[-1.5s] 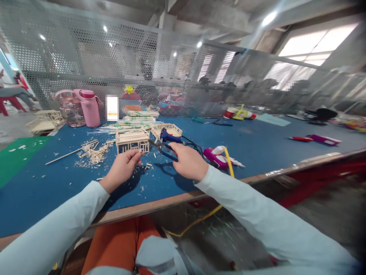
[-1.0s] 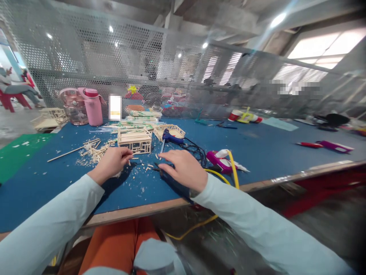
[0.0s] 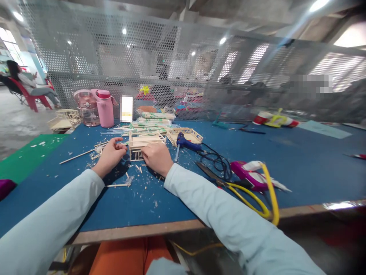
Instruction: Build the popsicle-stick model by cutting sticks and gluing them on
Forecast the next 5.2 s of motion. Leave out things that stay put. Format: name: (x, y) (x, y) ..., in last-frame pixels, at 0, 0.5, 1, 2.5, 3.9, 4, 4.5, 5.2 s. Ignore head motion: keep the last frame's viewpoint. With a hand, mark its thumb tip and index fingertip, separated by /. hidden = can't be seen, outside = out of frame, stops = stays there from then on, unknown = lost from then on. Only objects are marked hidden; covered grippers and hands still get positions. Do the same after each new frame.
blue-handled cutting pliers: hidden hidden hidden hidden (176, 179) (176, 179) (182, 152) (170, 162)
small wooden stick: (135, 149) (135, 151) (135, 151) (138, 150) (157, 162) (158, 162) (173, 185) (156, 158)
left hand: (126, 153)/(124, 141) (134, 155)/(127, 143) (131, 153)/(130, 154) (134, 153)/(131, 157) (160, 165)/(160, 167) (159, 164)/(160, 167) (175, 190)/(174, 197) (158, 159)/(158, 162)
right hand: (142, 152)/(144, 155) (140, 153)/(142, 155) (140, 153)/(142, 155) (143, 153)/(142, 152) (179, 197)/(184, 199) (186, 193)/(186, 196) (183, 182)/(186, 175) (184, 181)/(170, 156)

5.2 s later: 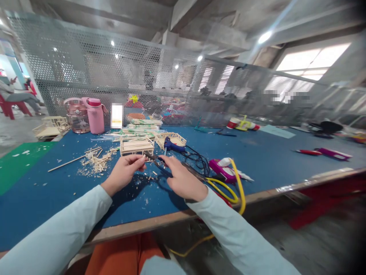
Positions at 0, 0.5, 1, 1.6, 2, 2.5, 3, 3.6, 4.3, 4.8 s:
blue-handled cutting pliers: (159, 163) (159, 165) (160, 165) (152, 167) (164, 168) (171, 178) (170, 179) hidden hidden hidden
small wooden stick: (146, 159) (146, 161) (146, 160) (144, 162) (150, 165) (146, 165) (121, 146) (125, 153) stops
left hand: (148, 159)/(148, 162) (148, 160)/(145, 168) (148, 161)/(144, 170) (144, 159)/(140, 173) (150, 164)/(149, 174) (146, 167)/(147, 154) (123, 148)/(121, 152) (125, 154)/(122, 158) (118, 154)/(114, 141) (122, 158)/(119, 145)
right hand: (171, 178)/(158, 157) (170, 178)/(156, 158) (168, 178)/(155, 160) (159, 175)/(154, 162) (169, 180)/(159, 176) (169, 185)/(174, 167) (176, 189)/(178, 186) (129, 156)/(130, 156) stops

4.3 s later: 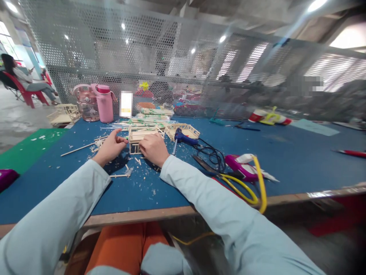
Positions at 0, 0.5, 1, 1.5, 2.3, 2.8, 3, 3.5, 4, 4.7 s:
small wooden stick: (134, 142) (133, 144) (133, 144) (133, 144) (142, 140) (141, 139) (140, 139) stops
left hand: (126, 143)/(123, 130) (130, 148)/(127, 134) (129, 145)/(125, 144) (129, 146)/(129, 146) (131, 145)/(129, 149) (130, 145)/(130, 149) (130, 145)/(129, 149) (131, 145)/(129, 149) (132, 145)/(131, 148) (134, 144)/(133, 147)
right hand: (139, 145)/(141, 147) (137, 145)/(139, 148) (137, 145)/(139, 147) (138, 145)/(139, 147) (150, 135)/(148, 132) (151, 137)/(148, 135) (150, 138)/(146, 137) (149, 140)/(145, 139) (148, 141)/(145, 140) (141, 143)/(141, 144)

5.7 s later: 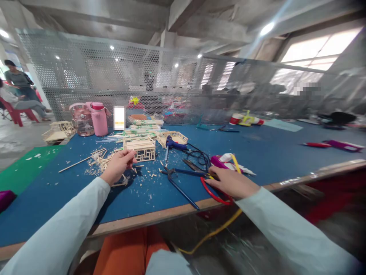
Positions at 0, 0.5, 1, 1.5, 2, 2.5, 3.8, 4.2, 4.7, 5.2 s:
red and yellow scissors: (206, 177) (206, 175) (224, 172) (150, 172) (150, 171) hidden (155, 175) (155, 176) (158, 180) (196, 181)
small wooden stick: (136, 156) (138, 155) (138, 153) (140, 149) (142, 152) (143, 153) (146, 161) (147, 162) (149, 166) (146, 159)
left hand: (138, 151)/(135, 157) (143, 155)/(139, 155) (137, 150)/(133, 152) (138, 148)/(133, 148) (141, 152)/(137, 152) (142, 153)/(136, 154) (145, 161)/(146, 168) (146, 163)/(148, 169) (150, 167)/(150, 174) (148, 158)/(149, 158)
right hand: (208, 178)/(211, 178) (211, 179)/(206, 169) (228, 187)/(220, 175) (150, 166)/(143, 172) (147, 168)/(141, 171) unknown

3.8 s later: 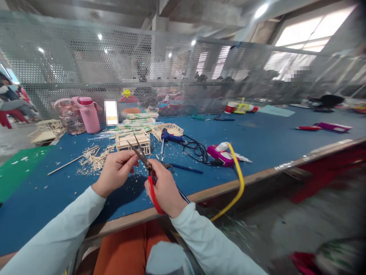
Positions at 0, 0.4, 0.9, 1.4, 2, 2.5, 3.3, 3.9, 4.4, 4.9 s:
red and yellow scissors: (150, 170) (150, 171) (153, 175) (192, 173) (154, 169) (153, 169) stops
left hand: (138, 156)/(140, 164) (139, 159)/(142, 165) (143, 163)/(144, 170) (141, 153)/(143, 153) (145, 158)/(145, 164) (143, 159)/(146, 163) (141, 159)/(141, 166) (140, 159)/(141, 168) stops
right hand: (152, 181)/(142, 163) (150, 180)/(141, 167) (153, 180)/(146, 174) (180, 174)/(182, 166) (140, 184)/(148, 163) (136, 194)/(145, 162) (136, 187)/(145, 161) (140, 201)/(145, 158) (140, 201)/(145, 161) (141, 206)/(145, 158)

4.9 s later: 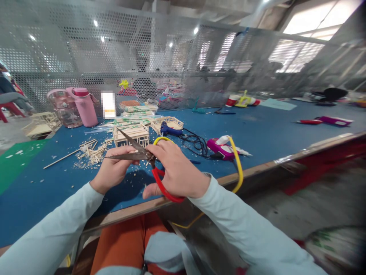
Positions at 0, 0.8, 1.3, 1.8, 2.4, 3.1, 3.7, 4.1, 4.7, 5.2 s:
red and yellow scissors: (152, 160) (199, 158) (200, 154) stops
small wooden stick: (138, 152) (101, 130) (102, 131) (102, 131) (107, 131) (115, 135) (132, 136) (130, 133) (128, 134) (128, 135)
left hand: (141, 153)/(139, 163) (100, 128)/(106, 130) (102, 132)/(107, 140) (102, 131)/(105, 137) (106, 131)/(107, 138) (115, 138)/(117, 141) (130, 138)/(131, 140) (118, 143)/(115, 142) (125, 144)/(118, 138) (127, 144)/(120, 144)
right hand: (140, 200)/(143, 152) (203, 162)/(198, 156) (170, 168)/(166, 165) (171, 168)/(169, 166) (172, 168)/(170, 168) (167, 158)/(165, 156) (134, 139)/(128, 139) (144, 128)/(143, 130) (137, 135)/(135, 137) (135, 133)/(134, 135)

